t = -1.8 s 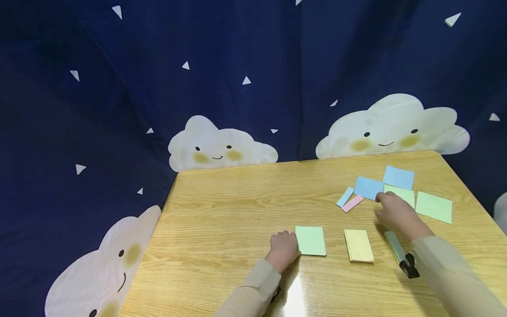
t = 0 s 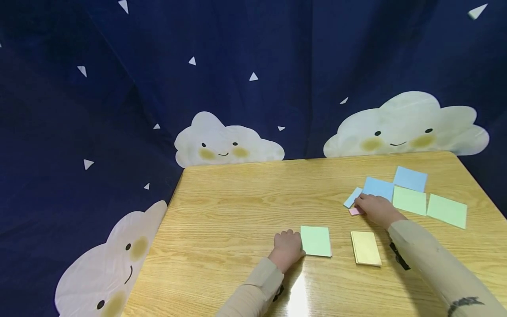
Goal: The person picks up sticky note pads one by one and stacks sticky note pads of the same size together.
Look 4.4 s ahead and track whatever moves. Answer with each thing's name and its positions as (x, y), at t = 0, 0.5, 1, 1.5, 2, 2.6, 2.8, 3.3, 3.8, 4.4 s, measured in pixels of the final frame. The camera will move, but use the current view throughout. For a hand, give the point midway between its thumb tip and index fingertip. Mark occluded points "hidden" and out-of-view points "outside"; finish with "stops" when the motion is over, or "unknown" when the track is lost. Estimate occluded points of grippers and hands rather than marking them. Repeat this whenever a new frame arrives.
narrow pink sticky note pad: (356, 211) (358, 211) (357, 210) (357, 209) (363, 209) (373, 204) (380, 201) (395, 203) (402, 213) (404, 221)
right hand: (361, 208) (365, 212) (365, 214) (366, 214) (370, 215) (378, 211) (382, 208) (398, 211) (406, 218) (407, 227)

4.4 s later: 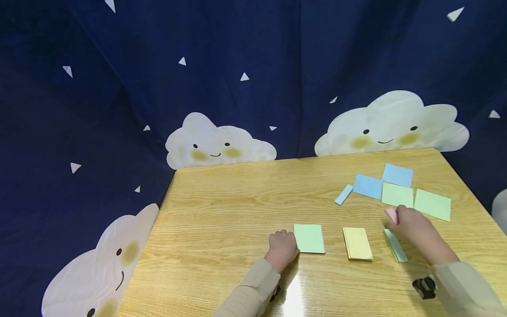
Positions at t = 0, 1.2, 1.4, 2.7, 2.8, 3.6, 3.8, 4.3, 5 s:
narrow pink sticky note pad: (393, 216) (395, 234) (394, 235) (394, 237) (394, 237) (399, 246) (399, 246) hidden hidden
right hand: (395, 221) (400, 239) (399, 242) (397, 245) (398, 245) (400, 217) (386, 202) (362, 192) (344, 198)

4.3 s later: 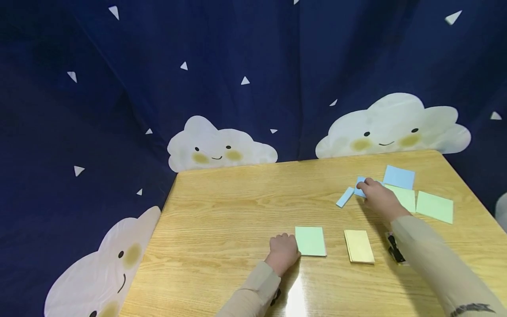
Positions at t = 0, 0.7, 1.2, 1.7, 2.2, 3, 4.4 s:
narrow blue sticky note pad: (345, 197) (341, 201) (346, 209) (341, 210) (340, 211) (337, 206) (346, 203)
right hand: (363, 194) (345, 200) (348, 207) (344, 205) (340, 208) (343, 210) (353, 209)

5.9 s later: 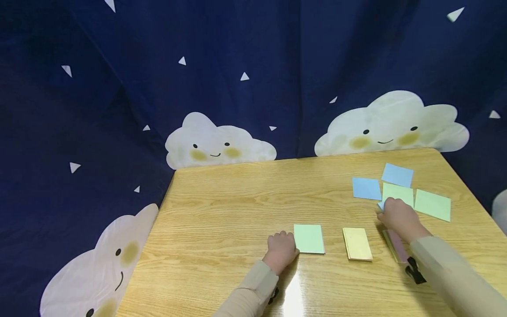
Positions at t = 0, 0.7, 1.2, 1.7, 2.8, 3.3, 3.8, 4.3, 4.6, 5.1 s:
narrow blue sticky note pad: (381, 206) (397, 216) (400, 223) (400, 230) (396, 235) (394, 234) (394, 234) (400, 245) stops
right hand: (386, 216) (400, 227) (403, 233) (405, 240) (399, 242) (397, 243) (397, 243) (397, 226) (407, 215) (426, 208)

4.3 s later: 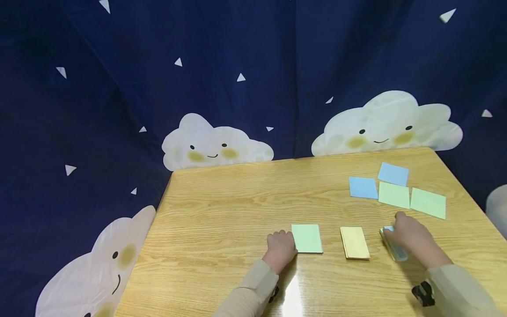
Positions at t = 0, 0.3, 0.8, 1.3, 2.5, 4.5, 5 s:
large green sticky note pad: (429, 203) (429, 203) (429, 203) (429, 203) (428, 201) hidden (432, 221)
right hand: (394, 224) (403, 213) (421, 206) (431, 208) (428, 206) unknown

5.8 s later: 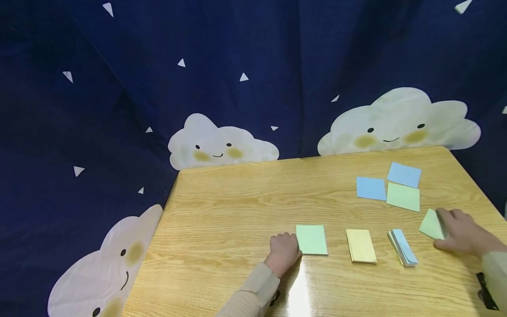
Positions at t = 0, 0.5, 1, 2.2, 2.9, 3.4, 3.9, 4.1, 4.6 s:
large green sticky note pad: (436, 227) (428, 227) (424, 228) hidden (423, 228) (418, 215) (390, 212) (375, 211) (344, 214)
square green sticky note pad: (403, 196) (402, 196) (399, 197) (392, 196) stops
right hand: (437, 225) (429, 227) (423, 226) unknown

